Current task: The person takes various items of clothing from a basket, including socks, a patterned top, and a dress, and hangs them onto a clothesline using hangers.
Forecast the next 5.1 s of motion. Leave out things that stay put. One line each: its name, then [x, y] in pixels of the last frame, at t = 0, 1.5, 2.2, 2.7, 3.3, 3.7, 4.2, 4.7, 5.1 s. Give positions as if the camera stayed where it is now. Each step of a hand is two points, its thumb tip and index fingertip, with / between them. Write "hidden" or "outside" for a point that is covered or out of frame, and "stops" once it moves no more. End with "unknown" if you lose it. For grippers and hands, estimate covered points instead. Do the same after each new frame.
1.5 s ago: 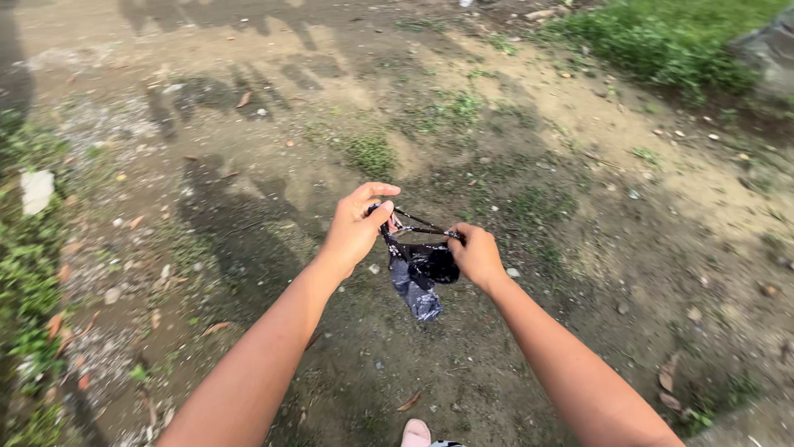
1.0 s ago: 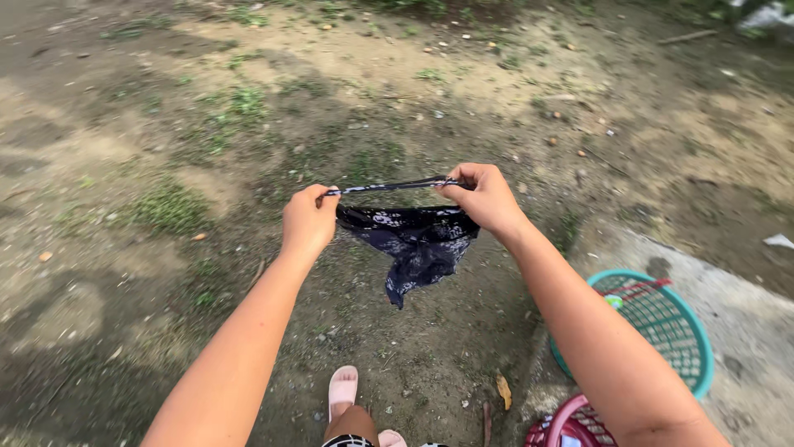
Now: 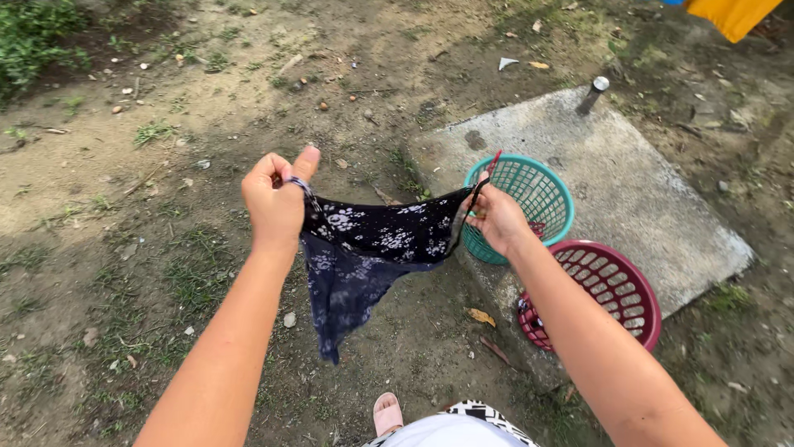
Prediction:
navy floral strappy top: [366, 255] [471, 138] [497, 144] [494, 154] [476, 156] [469, 123] [355, 48] [259, 37] [283, 37]
maroon plastic hanger: hidden [508, 225] [508, 225] [515, 227] [502, 228] [552, 141] [448, 15] [325, 14] outside
left hand: [312, 154]/[293, 184] [461, 124]/[463, 151] [487, 134]/[495, 153] [485, 138]/[491, 156] [473, 138]/[479, 155] [458, 88]/[467, 106] outside outside outside
right hand: [483, 177]/[472, 191] [467, 187]/[465, 188] [478, 247]/[478, 248] [493, 242]/[491, 243] [507, 250]/[508, 249] [529, 176]/[534, 170] [443, 25]/[431, 32] [336, 16]/[337, 26] outside

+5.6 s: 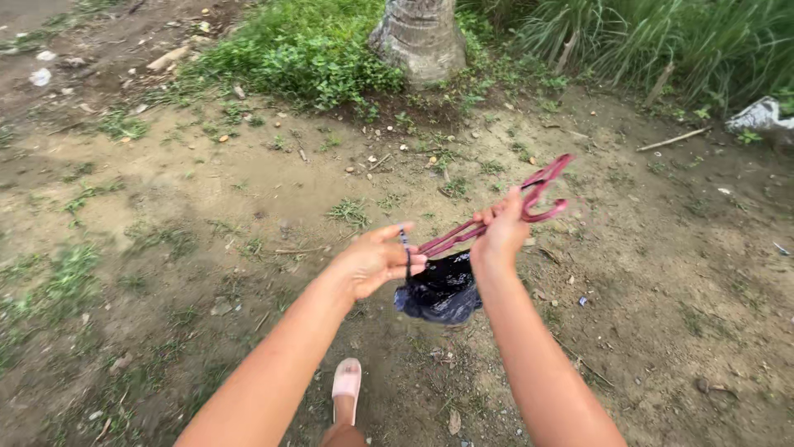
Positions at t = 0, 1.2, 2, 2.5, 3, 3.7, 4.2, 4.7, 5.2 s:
navy floral strappy top: [439, 291] [490, 144] outside outside outside outside hidden hidden hidden
maroon plastic hanger: [511, 209] [570, 18] outside outside outside hidden hidden hidden hidden
left hand: [408, 255]/[411, 228] outside outside outside outside [567, 15]/outside [434, 175]/[454, 178] [373, 306]/[389, 321] outside
right hand: [516, 191]/[508, 209] [611, 38]/[608, 42] outside outside outside outside [306, 206]/[292, 217] [211, 308]/[169, 341] [205, 442]/outside

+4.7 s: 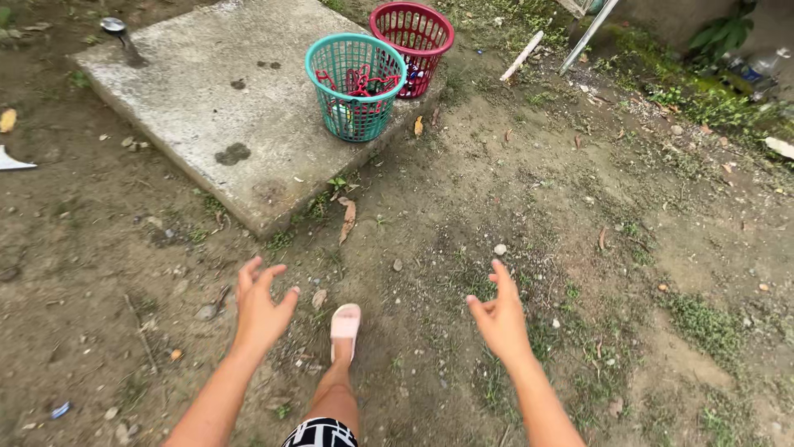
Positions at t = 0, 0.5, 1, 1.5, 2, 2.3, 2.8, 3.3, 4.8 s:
white sock with black heel and toe: hidden hidden hidden [398, 101] [398, 101] [398, 101] [398, 101] [391, 99] outside
small pale blue and navy sock: hidden hidden hidden [404, 107] [404, 107] [404, 107] [403, 106] hidden outside
long white socks: hidden hidden [406, 94] [406, 94] [406, 94] [406, 94] [400, 91] [401, 90] outside
left hand: [293, 291]/[280, 266] [373, 161]/[366, 150] [413, 117]/[408, 110] [422, 81]/[418, 84] [440, 61]/[434, 62] [421, 80]/[416, 82] [412, 99]/[397, 103] [405, 98]/[386, 97] outside
right hand: [471, 299]/[498, 262] [454, 242]/[476, 220] [466, 154]/[482, 139] [469, 57]/[469, 53] [453, 72]/[451, 73] [431, 83]/[426, 83] [406, 87]/[403, 89] [412, 91]/[412, 86] outside

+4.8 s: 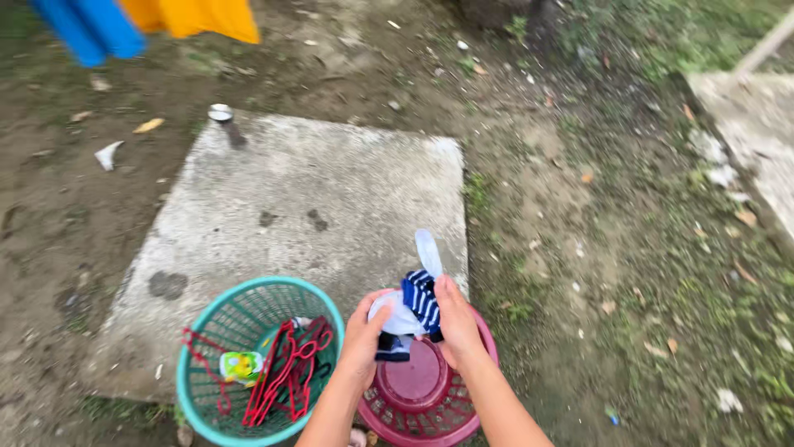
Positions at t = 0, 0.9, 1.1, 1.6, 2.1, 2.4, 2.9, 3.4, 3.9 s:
navy striped baby sock: [422, 298] outside outside hidden outside hidden hidden hidden hidden
white sock with black heel and toe: [390, 325] outside hidden hidden hidden hidden hidden hidden hidden
small pale blue and navy sock: [392, 349] outside outside outside outside hidden hidden hidden hidden
long white socks: [403, 310] outside outside outside outside outside hidden hidden hidden
left hand: [384, 299]/[394, 298] outside outside outside unknown
right hand: [440, 277]/[423, 275] outside outside unknown

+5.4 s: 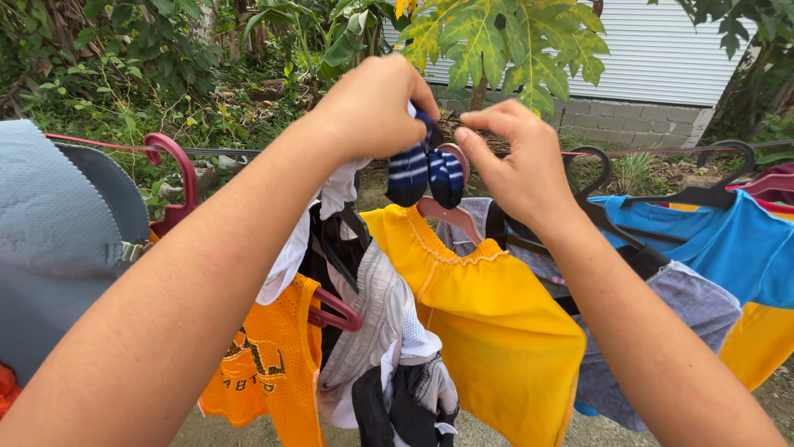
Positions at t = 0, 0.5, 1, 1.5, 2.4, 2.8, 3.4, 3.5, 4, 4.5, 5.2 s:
navy striped baby sock: [408, 168] [403, 163] [386, 191] [380, 199] [371, 210] stops
white sock with black heel and toe: hidden [359, 142] [320, 142] [330, 136] [439, 119] [512, 107] [627, 150] [606, 189] [597, 173] [580, 170] [594, 198]
small pale blue and navy sock: hidden [286, 177] hidden hidden hidden hidden [551, 227] [549, 236] [546, 240] [577, 260] [519, 281]
long white socks: [304, 230] [307, 221] [260, 367] [277, 332] [304, 280] [413, 238] [530, 289] [534, 289] [531, 282] [553, 286] [537, 291]
black hanger with grey shorts: [645, 323] [645, 323] [645, 323] [645, 323] [645, 323] [645, 323] [645, 323] [645, 323] [677, 345] [679, 362] [679, 362]
left hand: [413, 133]/[428, 122] [383, 110]/[383, 100] [385, 213]/[341, 210] [373, 191]/[341, 185] [371, 138]/[338, 137] [485, 95]/[513, 68] [613, 164]/[617, 164] [601, 174]/[599, 183] [577, 168]/[586, 165] [612, 180]/[580, 151] [525, 182]/[530, 173]
right hand: [462, 134]/[464, 118] [402, 126]/[396, 115] [385, 158]/[395, 149] [386, 187]/[373, 170] [395, 157]/[371, 123] [578, 73]/[498, 77] [629, 162]/[623, 129] [633, 155]/[645, 143] [659, 140]/[661, 159] [614, 176]/[601, 159] [597, 180]/[579, 202]

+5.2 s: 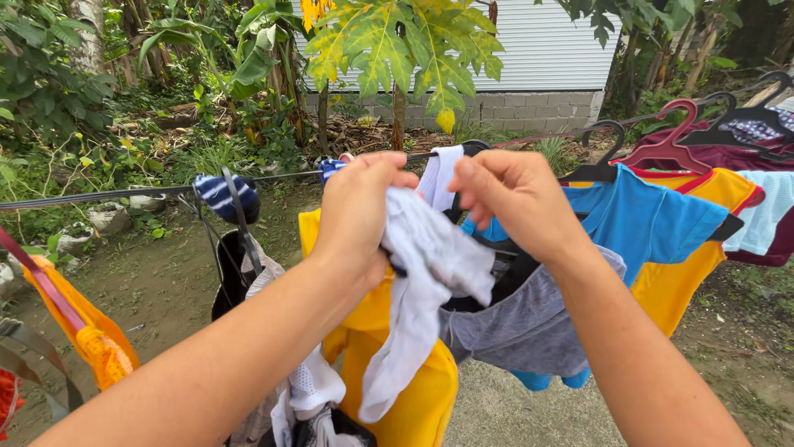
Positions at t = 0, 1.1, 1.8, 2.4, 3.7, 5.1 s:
small pale blue and navy sock: [396, 264] [641, 164] [619, 160] [600, 174] [656, 162] [656, 162]
long white socks: [422, 273] [675, 224] [658, 215] [649, 209] [688, 188] outside
left hand: [397, 171]/[404, 163] [636, 148]/[634, 121] [582, 129]/[602, 123] [581, 149]/[586, 147] [711, 121]/[704, 110] [761, 224]/[750, 223]
right hand: [454, 164]/[447, 185] [644, 177]/[658, 166] [632, 170]/[634, 165] [619, 154]/[625, 144] [751, 120]/[725, 105] outside

